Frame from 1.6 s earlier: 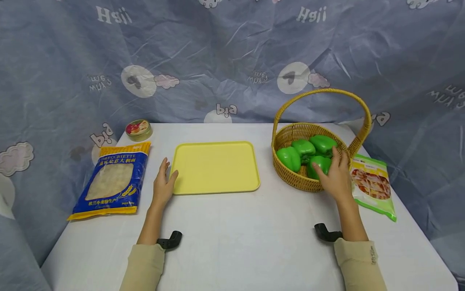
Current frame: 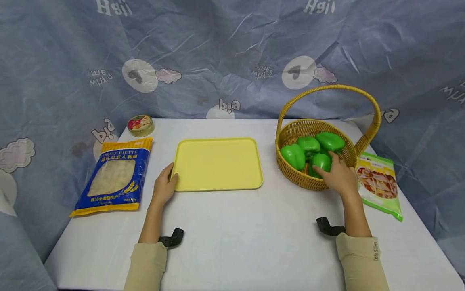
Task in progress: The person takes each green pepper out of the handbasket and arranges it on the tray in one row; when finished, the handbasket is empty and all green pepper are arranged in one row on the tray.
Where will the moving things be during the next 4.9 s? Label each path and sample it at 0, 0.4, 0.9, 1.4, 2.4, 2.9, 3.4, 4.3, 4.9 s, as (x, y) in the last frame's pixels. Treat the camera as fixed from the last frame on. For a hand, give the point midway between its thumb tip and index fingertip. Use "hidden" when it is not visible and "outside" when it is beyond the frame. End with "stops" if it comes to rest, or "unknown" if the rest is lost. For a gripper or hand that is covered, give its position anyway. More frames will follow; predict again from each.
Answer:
green bell pepper: (320, 165) (321, 163) (317, 164) (317, 163) (320, 162) (325, 154) (264, 150) (206, 157) (194, 156)
right hand: (328, 158) (330, 156) (329, 154) (322, 156) (327, 153) (332, 148) (269, 143) (208, 149) (198, 149)

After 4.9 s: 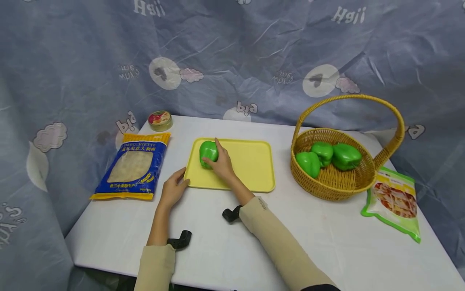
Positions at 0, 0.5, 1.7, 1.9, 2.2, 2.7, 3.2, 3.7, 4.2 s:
green bell pepper: (209, 154) (200, 153) stops
right hand: (214, 148) (207, 146) (215, 143) (225, 141) (251, 143) (320, 143) (321, 151) (316, 154) (315, 156)

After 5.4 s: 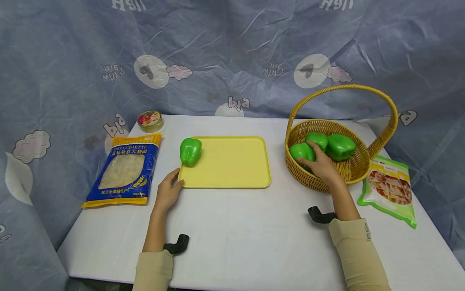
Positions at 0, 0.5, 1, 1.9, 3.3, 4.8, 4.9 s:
green bell pepper: (302, 155) (302, 155) (304, 153) (316, 147) (221, 135) (210, 152) (210, 152)
right hand: (308, 148) (308, 148) (311, 145) (325, 140) (227, 127) (217, 145) (218, 145)

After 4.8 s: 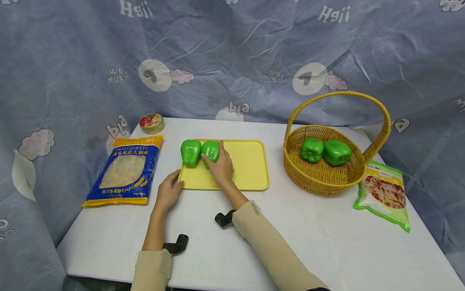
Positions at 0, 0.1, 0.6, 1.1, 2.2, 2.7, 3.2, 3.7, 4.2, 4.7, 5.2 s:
green bell pepper: (312, 150) (312, 150) (312, 150) (312, 150) (311, 148) (310, 148) (309, 146) (311, 142) (321, 141) (281, 144) (244, 152)
right hand: (217, 147) (219, 147) (236, 136) (312, 131) (318, 135) (315, 140) (314, 139) (316, 136) (324, 136) (284, 143) (246, 148)

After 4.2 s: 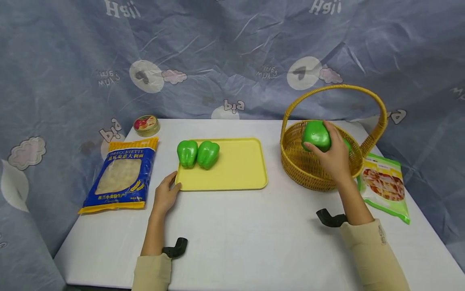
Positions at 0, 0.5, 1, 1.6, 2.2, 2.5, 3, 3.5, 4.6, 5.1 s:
green bell pepper: (317, 137) (277, 142) (240, 151) (228, 157) stops
green bell pepper: (347, 146) (347, 146) (347, 146) (347, 146) (347, 146) (347, 146) (347, 146) (347, 146) (329, 150) (327, 150)
right hand: (320, 132) (279, 141) (242, 147) (231, 151) (230, 150) (233, 148) (249, 141) (319, 130) (331, 140) (327, 143)

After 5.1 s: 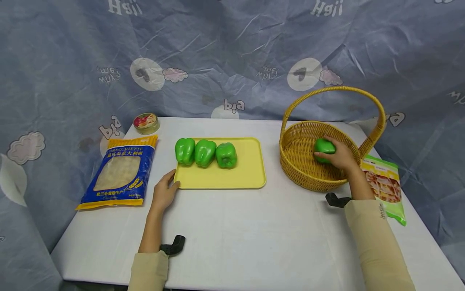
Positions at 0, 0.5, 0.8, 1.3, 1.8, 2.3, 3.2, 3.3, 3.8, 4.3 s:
green bell pepper: (325, 150) (327, 143) (326, 144) (305, 148) (271, 148) (254, 143) (248, 153) stops
right hand: (326, 144) (327, 139) (325, 142) (305, 149) (270, 147) (253, 142) (249, 149) (249, 149) (249, 148) (257, 145)

